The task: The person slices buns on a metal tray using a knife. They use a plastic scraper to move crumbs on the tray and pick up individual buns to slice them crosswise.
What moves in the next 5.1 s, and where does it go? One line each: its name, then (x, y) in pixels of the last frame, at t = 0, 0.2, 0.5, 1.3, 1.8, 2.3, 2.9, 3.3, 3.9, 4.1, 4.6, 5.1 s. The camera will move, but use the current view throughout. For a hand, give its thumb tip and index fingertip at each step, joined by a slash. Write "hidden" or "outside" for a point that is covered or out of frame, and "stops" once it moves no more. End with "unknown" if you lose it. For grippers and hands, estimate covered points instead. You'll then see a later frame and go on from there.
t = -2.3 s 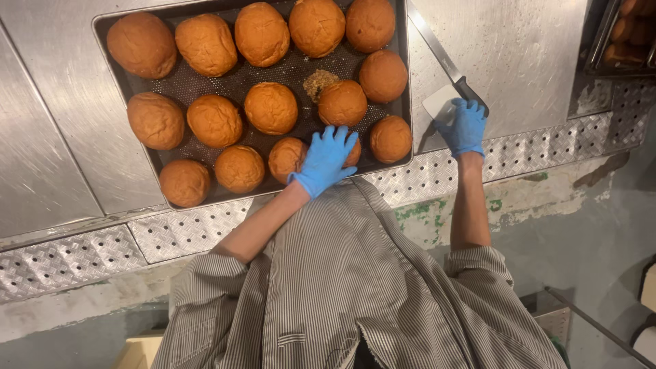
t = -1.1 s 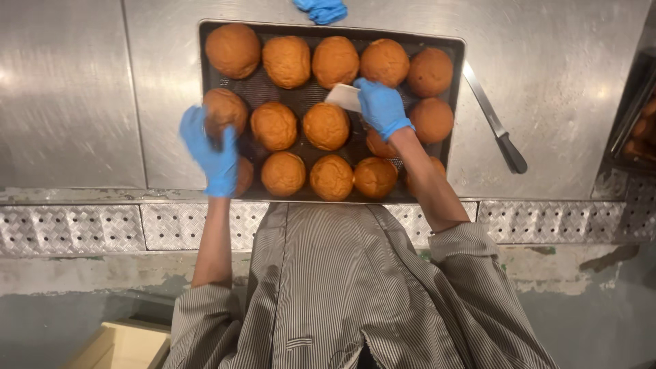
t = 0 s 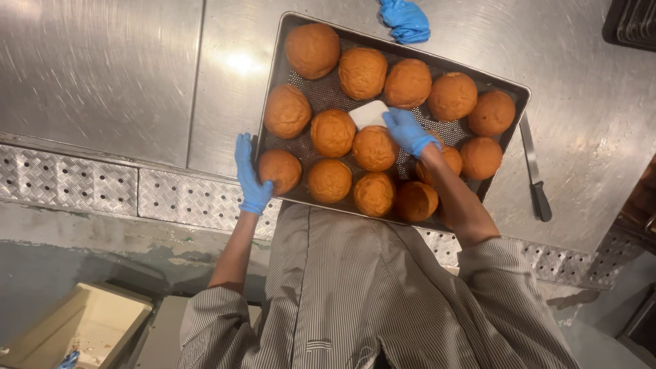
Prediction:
long knife with black handle: (534, 169) (534, 169) (534, 169) (534, 169) (534, 169) (534, 169) (533, 167) (533, 167) (456, 144) (446, 132) (403, 157) (390, 131)
white plastic scraper: (371, 115) (356, 113) (335, 119) (300, 89) (296, 103) (390, 89) (480, 170) stops
perforated metal baking tray: (384, 123) (380, 124) (381, 120) (378, 107) (394, 115) stops
round golden bun: (287, 112) (287, 112) (287, 112) (287, 112) (280, 120) (287, 136) (330, 126) (421, 171) (440, 159) (441, 163) (407, 140) (396, 132)
round golden bun: (333, 133) (333, 133) (325, 135) (335, 117) stops
round golden bun: (375, 148) (373, 150) (370, 151) (384, 123) stops
left hand: (271, 178)/(246, 140) (275, 181)/(249, 143) (274, 181)/(248, 141) (282, 181)/(251, 144) (268, 150)/(238, 124) (289, 142)/(277, 121) (282, 104)/(318, 91) (376, 140)/(397, 131) (384, 118)/(426, 115) (388, 119)/(430, 112) (350, 109)/(390, 70) (343, 99)/(385, 76)
right hand: (380, 113)/(379, 118) (367, 110)/(368, 117) (342, 115)/(340, 122) (310, 87)/(315, 90) (301, 105)/(306, 109) (396, 91)/(393, 88) (532, 185)/(542, 183) (523, 204)/(528, 199) (428, 218)/(431, 208) (425, 220)/(439, 203) (409, 240)/(420, 224) (395, 218)/(409, 203)

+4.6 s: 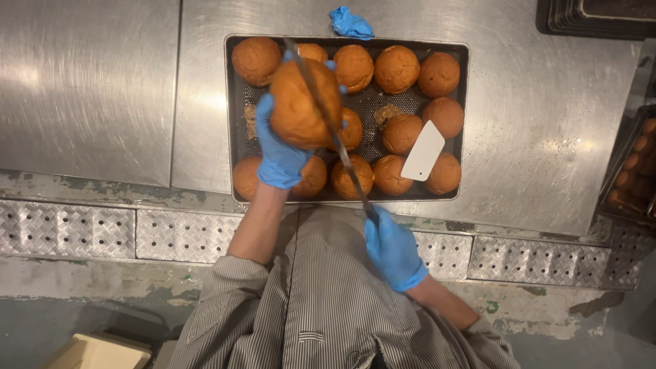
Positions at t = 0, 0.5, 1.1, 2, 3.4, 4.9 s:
long knife with black handle: (336, 141) (322, 124) (315, 91) (334, 97) (323, 138) (330, 104)
round golden bun: (305, 104) (301, 104) (333, 121) (314, 99) (307, 108) (295, 83)
left hand: (270, 101)/(305, 70) (267, 98)/(305, 78) (297, 111)/(329, 84) (263, 83)/(300, 61) (259, 87)/(304, 72) (242, 77)/(280, 46)
right hand: (366, 222)/(372, 204) (352, 206)/(360, 189) (348, 184)/(356, 170) (353, 179)/(353, 164) (350, 203)/(357, 191) (350, 192)/(349, 179)

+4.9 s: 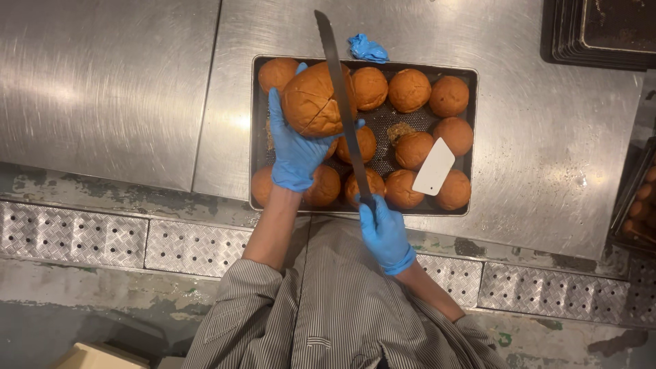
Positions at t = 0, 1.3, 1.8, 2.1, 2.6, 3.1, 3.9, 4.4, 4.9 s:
long knife with black handle: (347, 123) (338, 126) (332, 136) (319, 111) (381, 177) (403, 168) (371, 136) (354, 161) (339, 156)
round golden bun: (319, 100) (333, 104) (325, 103) (331, 108) (267, 129) (280, 134) stops
round golden bun: (328, 131) (328, 131) (328, 131) (328, 131) (328, 131) (336, 125) (411, 109) (434, 72) (458, 69)
left hand: (272, 94)/(306, 70) (281, 90)/(305, 75) (275, 91)/(303, 73) (282, 101)/(308, 86) (236, 122)/(255, 120) (336, 139)/(333, 107) (305, 116)/(343, 111) (299, 102)/(337, 91) (286, 94)/(329, 80)
right hand: (361, 207)/(360, 196) (357, 212)/(358, 199) (354, 207)/(356, 195) (346, 183)/(348, 176) (401, 232)/(403, 228) (420, 225)/(422, 222) (379, 210)/(380, 201) (371, 231)/(373, 223) (362, 227)/(366, 214)

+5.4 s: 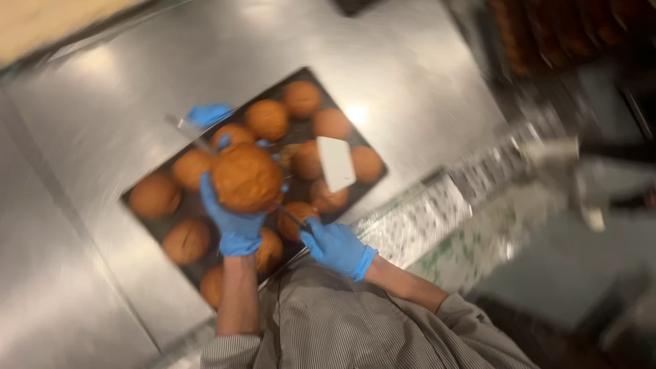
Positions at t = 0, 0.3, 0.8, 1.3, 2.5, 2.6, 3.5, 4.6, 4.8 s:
long knife with black handle: (256, 190) (290, 236) (329, 288) (346, 222) (338, 169) (321, 142) (342, 194) (301, 174) (281, 137)
round golden bun: (246, 178) (299, 189) (349, 175) (371, 189) (387, 227) (375, 222) (208, 200) (236, 231) (260, 254)
left hand: (202, 178)/(232, 147) (230, 183)/(257, 160) (282, 143)/(312, 148) (292, 148)/(317, 151) (278, 157)/(313, 136) (280, 161)/(308, 138) (168, 177)/(184, 137) (211, 170)/(228, 136) (238, 169)/(247, 133)
right hand: (306, 233)/(313, 223) (324, 278)/(332, 275) (336, 352)/(331, 348) (323, 283)/(323, 277) (354, 260)/(358, 244) (344, 227)/(342, 217) (397, 230)/(395, 226) (349, 238)/(349, 232) (329, 208)/(331, 200)

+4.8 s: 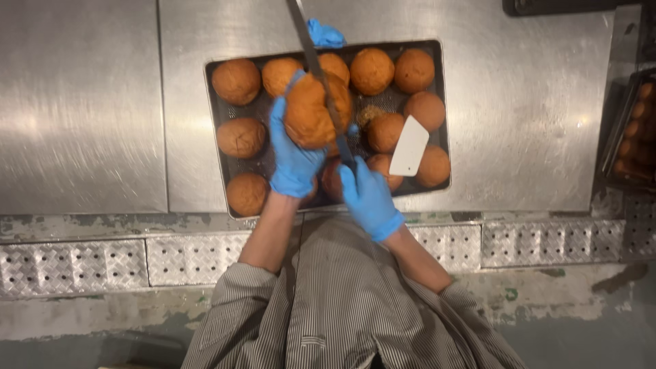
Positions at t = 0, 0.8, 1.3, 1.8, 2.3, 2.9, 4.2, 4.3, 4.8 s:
long knife with black handle: (328, 97) (322, 165) (382, 162) (378, 161) (386, 135) (345, 165) (366, 144) (350, 129) (325, 163)
round golden bun: (317, 110) (269, 97) (285, 130) (300, 142) stops
round golden bun: (325, 139) (325, 139) (325, 139) (335, 142) (358, 138) (340, 125) (286, 104) (310, 118) (300, 125)
left hand: (283, 105)/(302, 79) (232, 90)/(259, 70) (271, 126)/(259, 120) (336, 144)/(320, 121) (300, 124)/(333, 119) (279, 112)/(311, 93) (216, 121)/(256, 89) (250, 107)/(287, 88) (240, 115)/(269, 88)
right hand: (346, 178)/(349, 174) (345, 206)/(351, 199) (406, 223)/(402, 225) (402, 220)/(397, 219) (391, 209)/(388, 204) (370, 232)/(374, 222) (385, 218)/(380, 214) (370, 212)/(364, 208) (357, 227)/(360, 218)

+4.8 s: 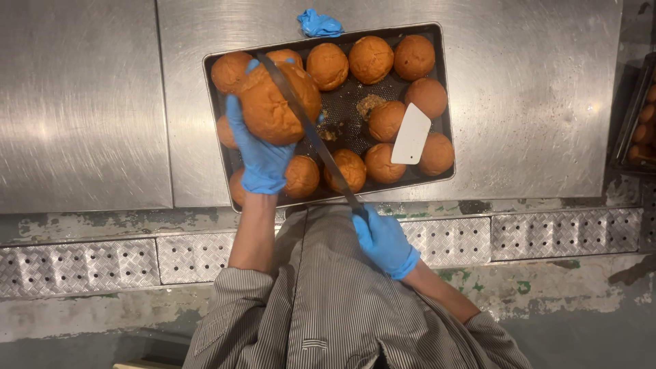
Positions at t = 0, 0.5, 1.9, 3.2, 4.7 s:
long knife with black handle: (321, 150) (318, 152) (330, 106) (335, 159) (468, 155)
round golden bun: (280, 101) (291, 115) (312, 105) (282, 78) (311, 128)
left hand: (231, 102)/(260, 74) (243, 110)/(277, 85) (263, 105)/(287, 74) (241, 77)/(265, 58) (382, 141)/(361, 129)
right hand: (355, 214)/(358, 205) (350, 215)/(354, 206) (353, 194)/(355, 190) (367, 216)/(372, 214) (467, 214)/(459, 216)

